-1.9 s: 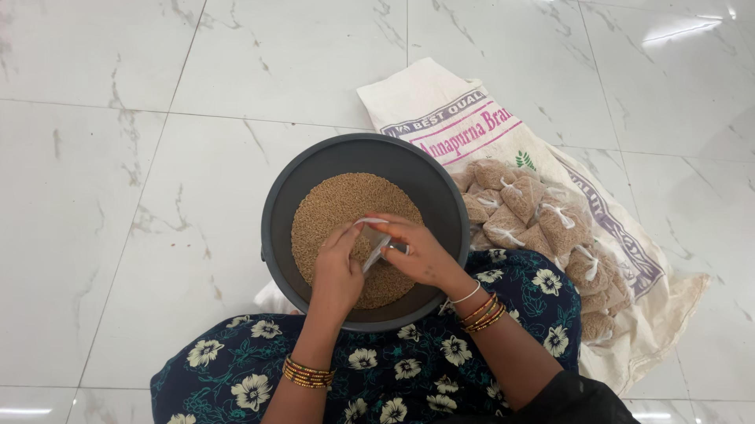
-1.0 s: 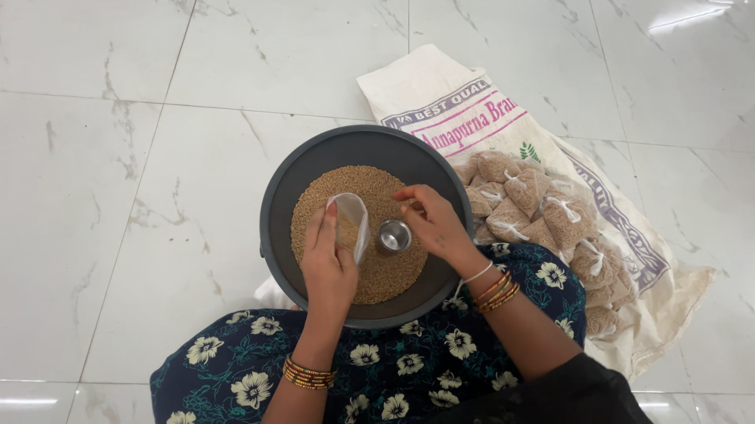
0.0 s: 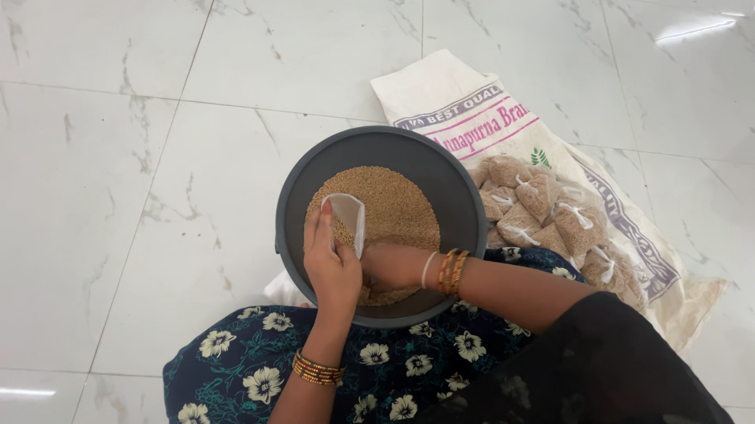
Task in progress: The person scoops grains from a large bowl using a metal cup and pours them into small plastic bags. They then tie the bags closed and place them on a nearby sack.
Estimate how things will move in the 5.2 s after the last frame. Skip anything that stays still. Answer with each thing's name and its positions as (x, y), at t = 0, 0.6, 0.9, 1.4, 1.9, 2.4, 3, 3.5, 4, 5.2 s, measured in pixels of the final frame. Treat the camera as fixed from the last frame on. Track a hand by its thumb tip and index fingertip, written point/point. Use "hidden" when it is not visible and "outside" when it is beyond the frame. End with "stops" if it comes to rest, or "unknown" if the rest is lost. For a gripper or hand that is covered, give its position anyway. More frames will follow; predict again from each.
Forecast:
small metal cup: hidden (400, 222) (406, 222) (396, 238) (393, 235) (412, 219) hidden hidden hidden (406, 226)
small plastic bag of grain: (344, 225) (338, 220) (365, 228) (379, 235) (377, 233) (372, 236) (384, 247) (401, 228) (388, 228) (407, 270)
left hand: (334, 245)/(325, 200) (331, 238)/(320, 196) (353, 245)/(356, 202) (372, 258)/(377, 215) (371, 258)/(380, 209) (357, 254)/(364, 203) (359, 252)/(382, 221) (394, 257)/(378, 240) (364, 236)/(361, 225) (380, 261)/(387, 247)
right hand: (375, 287)/(375, 282) (410, 248)/(417, 239) (406, 250)/(420, 238) (398, 261)/(406, 231) (391, 264)/(374, 254) (399, 239)/(413, 218) (400, 256)/(375, 228) (425, 231)/(414, 203) (413, 226)/(403, 212) (421, 230)/(422, 231)

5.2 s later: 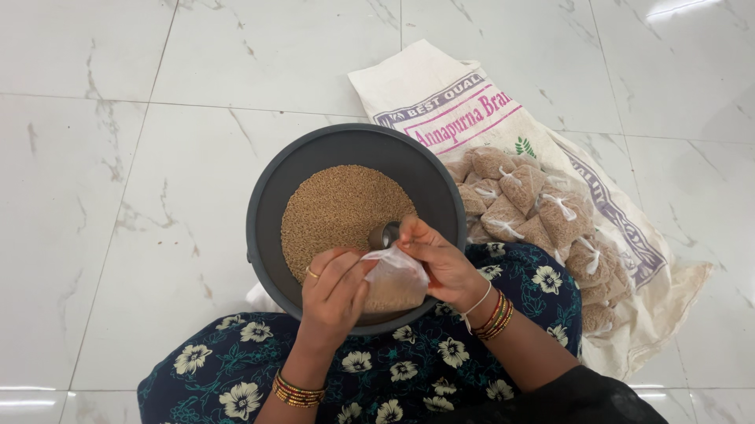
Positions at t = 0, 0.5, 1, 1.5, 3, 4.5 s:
small plastic bag of grain: (390, 280) (367, 259) (365, 260) (362, 251) (367, 274) (374, 267)
left hand: (362, 273)/(368, 259) (334, 259)/(345, 247) (333, 246)/(336, 240) (332, 249)/(328, 245) (359, 250)/(366, 252) (380, 265)/(370, 249)
right hand: (404, 237)/(406, 238) (395, 257)/(378, 237) (390, 250)/(392, 248) (394, 238)/(395, 243) (377, 270)/(384, 264) (382, 257)/(375, 261)

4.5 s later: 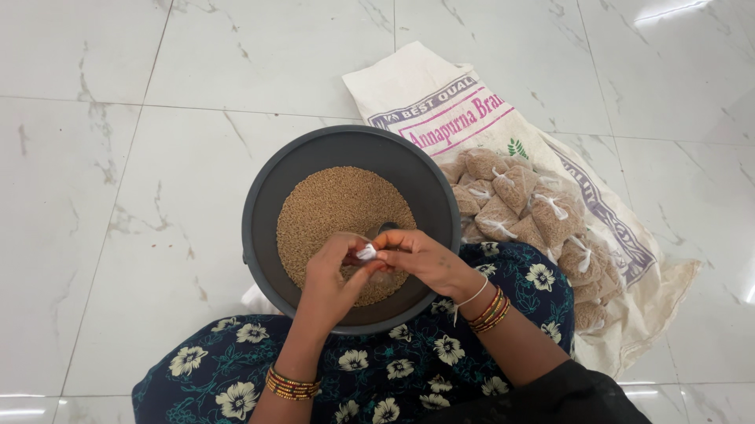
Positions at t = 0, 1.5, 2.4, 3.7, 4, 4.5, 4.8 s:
small plastic bag of grain: (370, 265) (373, 268) (365, 249) (499, 196) (493, 196) (486, 195) (486, 195)
left hand: (376, 263)/(366, 247) (370, 263)/(377, 249) (356, 253)/(352, 258) (287, 322)/(271, 319) (372, 317)/(372, 301) (368, 345)/(366, 329) (382, 366)/(392, 338)
right hand: (378, 255)/(371, 258) (391, 246)/(388, 250) (393, 236)/(392, 240) (506, 201)/(514, 196) (494, 200)/(509, 187) (385, 245)/(387, 233) (347, 293)/(343, 280)

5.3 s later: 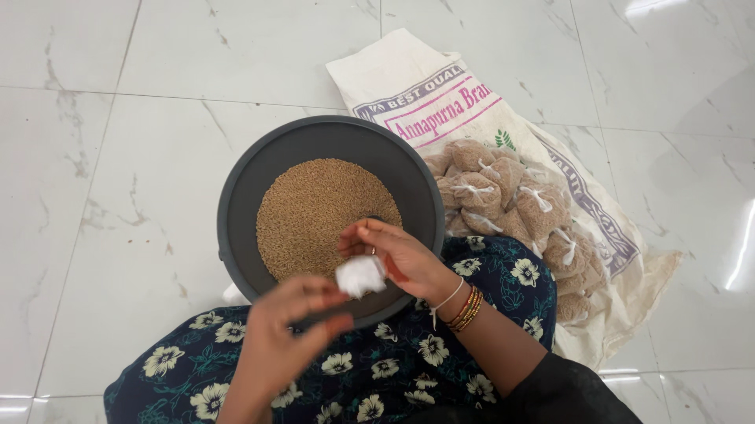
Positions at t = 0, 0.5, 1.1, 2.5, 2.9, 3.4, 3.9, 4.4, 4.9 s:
small clear plastic bag: (360, 276) (361, 237) (341, 267) (336, 238) (348, 236) (341, 244) (349, 236) (333, 225) (348, 246)
left hand: (347, 330)/(347, 303) (343, 248)/(345, 243) (336, 256)/(321, 259) (306, 232)/(312, 227) (346, 248)/(331, 214) (333, 245)/(325, 224) (319, 249)/(307, 211) (321, 234)/(305, 212) (332, 255)/(328, 247)
right hand: (361, 229)/(345, 236) (363, 236)/(366, 222) (351, 257)/(346, 231) (371, 233)/(370, 227) (374, 224)/(372, 224) (347, 256)/(345, 241) (389, 213)/(376, 221) (361, 234)/(342, 234) (360, 243)/(352, 237)

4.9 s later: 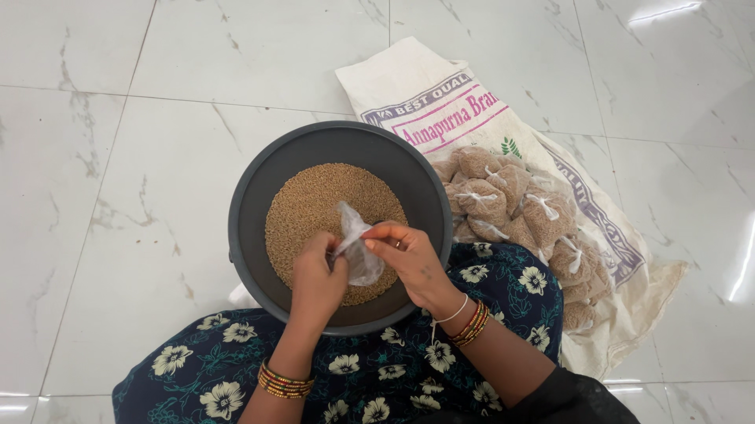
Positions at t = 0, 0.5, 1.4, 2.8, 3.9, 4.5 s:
small clear plastic bag: (357, 249) (345, 244) (364, 253) (336, 273) (332, 268) (307, 238)
left hand: (342, 256)/(337, 249) (317, 243)/(315, 236) (351, 266)/(357, 264) (321, 280)/(323, 274) (317, 283)/(313, 262) (302, 264)/(278, 227)
right hand: (369, 246)/(362, 240) (375, 264)/(358, 257) (373, 248)/(369, 240) (388, 252)/(399, 239) (370, 228)/(369, 211) (351, 290)/(354, 281)

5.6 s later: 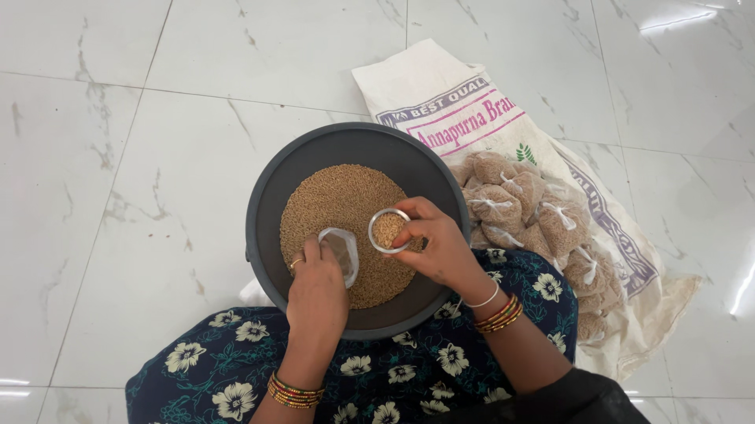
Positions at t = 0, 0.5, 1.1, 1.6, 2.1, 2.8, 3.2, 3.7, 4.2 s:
small metal cup: (389, 231) (359, 253) hidden hidden (363, 264) (377, 263) (388, 273) stops
small clear plastic bag: (339, 256) (339, 254) (334, 247) (327, 245) stops
left hand: (330, 278)/(320, 246) (334, 273)/(332, 235) (324, 266)/(320, 225) (318, 265)/(306, 225) stops
right hand: (386, 258)/(397, 248) (362, 278)/(355, 235) (353, 251)/(330, 234) (386, 267)/(385, 260) (379, 283)/(386, 276) (393, 279)/(392, 274) (412, 280)/(403, 280) (386, 246)/(380, 238) (398, 256)/(379, 249)

